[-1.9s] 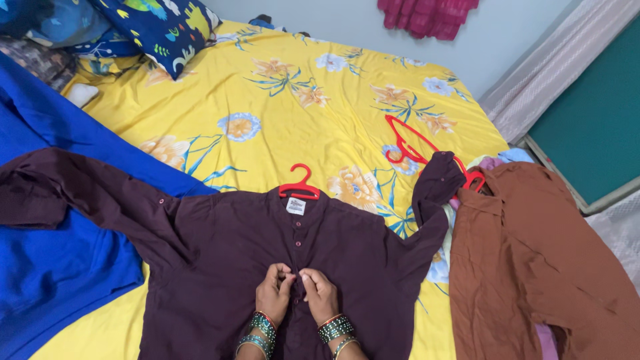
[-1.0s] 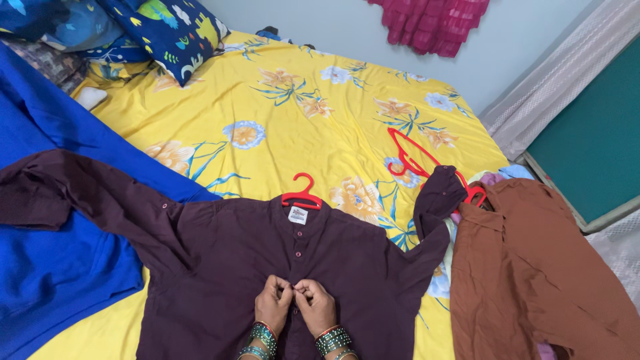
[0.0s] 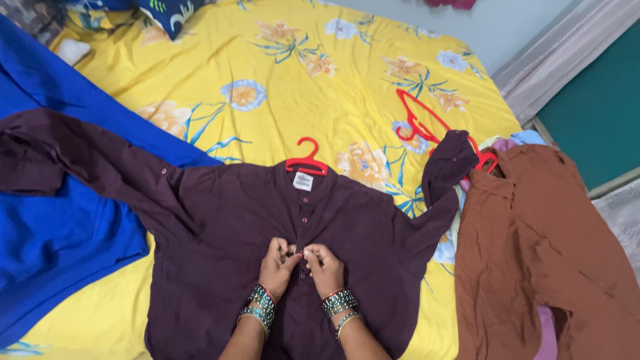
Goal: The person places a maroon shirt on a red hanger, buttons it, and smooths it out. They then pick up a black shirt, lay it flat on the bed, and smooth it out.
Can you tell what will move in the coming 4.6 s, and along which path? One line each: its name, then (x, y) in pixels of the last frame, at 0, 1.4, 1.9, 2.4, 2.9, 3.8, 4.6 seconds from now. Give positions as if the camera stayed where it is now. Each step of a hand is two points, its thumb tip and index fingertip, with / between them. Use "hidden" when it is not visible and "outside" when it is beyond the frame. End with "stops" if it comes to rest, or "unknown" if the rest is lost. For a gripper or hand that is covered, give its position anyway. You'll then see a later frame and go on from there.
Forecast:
maroon shirt on a red hanger: (296, 278) (297, 298) (299, 295) (305, 301) (293, 290) stops
left hand: (299, 256)/(287, 251) (184, 343)/(159, 303) outside outside outside (253, 281)/(233, 253) (268, 250)/(250, 225)
right hand: (307, 252)/(306, 249) (372, 312)/(390, 286) outside/(421, 355) outside outside (343, 289)/(353, 260) (332, 259)/(341, 234)

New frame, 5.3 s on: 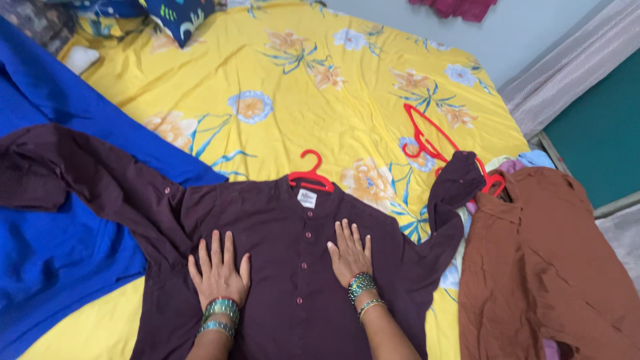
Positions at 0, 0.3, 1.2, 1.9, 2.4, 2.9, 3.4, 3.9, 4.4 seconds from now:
maroon shirt on a red hanger: (294, 300) (294, 300) (294, 300) (294, 300) (294, 300) (294, 300) (294, 300) (294, 300) (284, 319)
left hand: (246, 256)/(227, 232) (245, 256)/(227, 232) (242, 254)/(224, 230) (251, 299)/(229, 266) (296, 358)/(292, 321) (262, 342)/(234, 309) (299, 304)/(286, 271) (216, 289)/(194, 260) (168, 359)/(122, 344)
right hand: (332, 243)/(341, 222) (340, 220)/(355, 203) (332, 239)/(347, 217) (379, 286)/(399, 268) (343, 347)/(352, 314) (357, 338)/(377, 310) (342, 303)/(353, 275) (377, 293)/(395, 271) (403, 347)/(421, 327)

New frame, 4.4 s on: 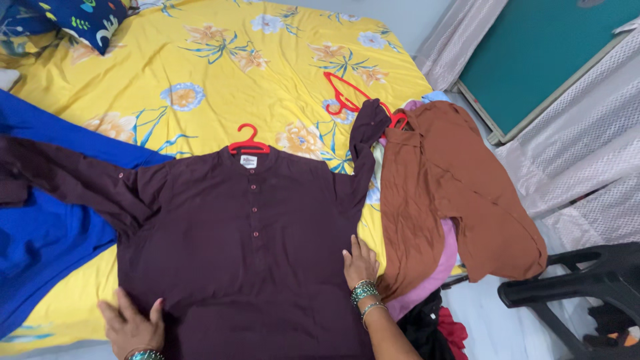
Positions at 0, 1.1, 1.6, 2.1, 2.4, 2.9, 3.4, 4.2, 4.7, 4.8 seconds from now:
maroon shirt on a red hanger: (250, 255) (255, 272) (255, 272) (267, 234) (285, 212) (266, 250) (251, 268) (251, 268) (260, 253) (260, 250)
left hand: (159, 298)/(118, 292) (184, 298)/(170, 281) (329, 245)/(328, 223) (336, 248)/(329, 223) (336, 248)/(328, 225) (335, 244)/(328, 220) (334, 246)/(327, 219) (230, 265)/(224, 241) (131, 219)/(100, 235) (117, 205)/(93, 218)
right hand: (345, 252)/(357, 236) (384, 266)/(378, 266) (383, 221)/(374, 232) (397, 172)/(383, 170) (499, 168)/(488, 153) (571, 278)/(582, 279) (468, 269)/(483, 257) (346, 220)/(362, 204) (277, 238)/(285, 214) (280, 238)/(289, 215)

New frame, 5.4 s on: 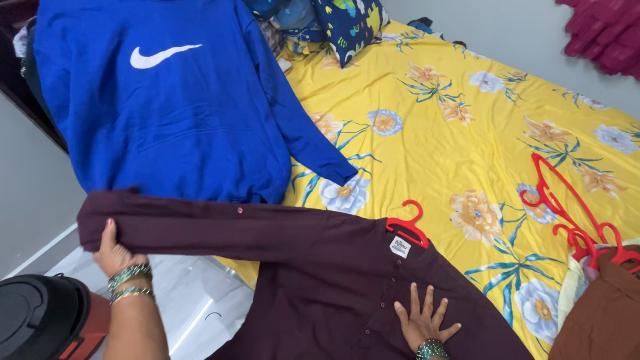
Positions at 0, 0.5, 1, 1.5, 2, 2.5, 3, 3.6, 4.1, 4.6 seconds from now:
maroon shirt on a red hanger: (360, 320) (361, 324) (361, 324) (361, 324) (361, 324) (361, 324) (361, 324) (371, 329) (385, 348) outside
left hand: (111, 221)/(104, 213) (228, 236)/(223, 231) (318, 238)/(302, 215) (307, 249)/(297, 224) (363, 266)/(358, 242) (361, 265)/(356, 240) (353, 251)/(338, 225) (344, 248)/(342, 223) (340, 245)/(341, 232) (411, 257)/(405, 235)

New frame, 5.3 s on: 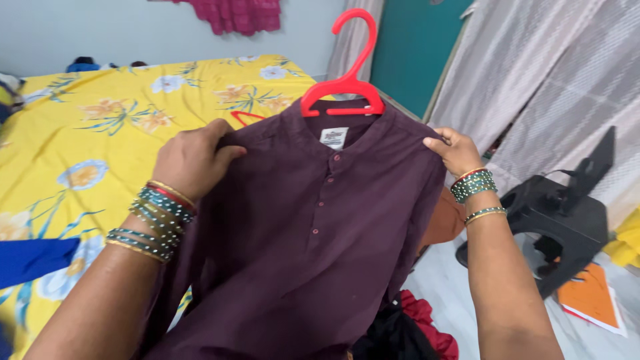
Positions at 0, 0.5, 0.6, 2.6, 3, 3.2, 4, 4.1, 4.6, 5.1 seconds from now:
maroon shirt on a red hanger: (308, 245) (424, 254) (441, 262) (392, 194) (393, 190) (394, 190) (378, 196) (376, 193) (376, 192) (376, 186)
left hand: (242, 150)/(226, 137) (406, 215)/(390, 200) (424, 229)/(410, 213) (337, 175)/(328, 170) (320, 187)/(318, 185) (314, 193)/(317, 199) (335, 285)/(333, 287) (335, 283)/(338, 288) (346, 261)/(356, 259) (351, 354)/(349, 341)
right hand: (426, 141)/(425, 135) (542, 171)/(548, 164) (561, 176)/(567, 170) (339, 145)/(341, 136) (317, 184)/(328, 172) (337, 180)/(339, 175) (338, 265)/(338, 261) (339, 264)/(335, 262) (391, 272)/(376, 257) outside/(371, 348)

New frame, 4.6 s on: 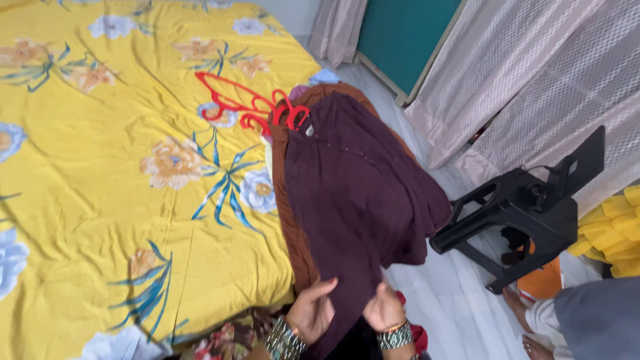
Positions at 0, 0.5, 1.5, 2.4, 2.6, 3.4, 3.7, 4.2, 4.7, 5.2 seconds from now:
maroon shirt on a red hanger: (360, 190) (358, 180) (374, 178) stops
empty red plastic hanger: (231, 98) (231, 98) (231, 98) (231, 98) (231, 98) (196, 134) (173, 170) (169, 243) (152, 313) (143, 326)
left hand: (333, 278)/(343, 273) (330, 359)/(327, 344) (214, 268)/(195, 247) (176, 216)/(160, 198) (173, 213)/(158, 195) (172, 210)/(152, 192) (179, 220)/(164, 199) (183, 277)/(174, 257) (167, 342)/(157, 319) outside/(93, 348)
right hand: (377, 284)/(361, 266) outside/(350, 351) (283, 268)/(297, 243) (226, 176)/(241, 159) (223, 164)/(235, 146) (217, 177)/(216, 164) (211, 226)/(208, 212) (219, 299)/(215, 288) (225, 336)/(224, 328) (230, 306)/(248, 263)

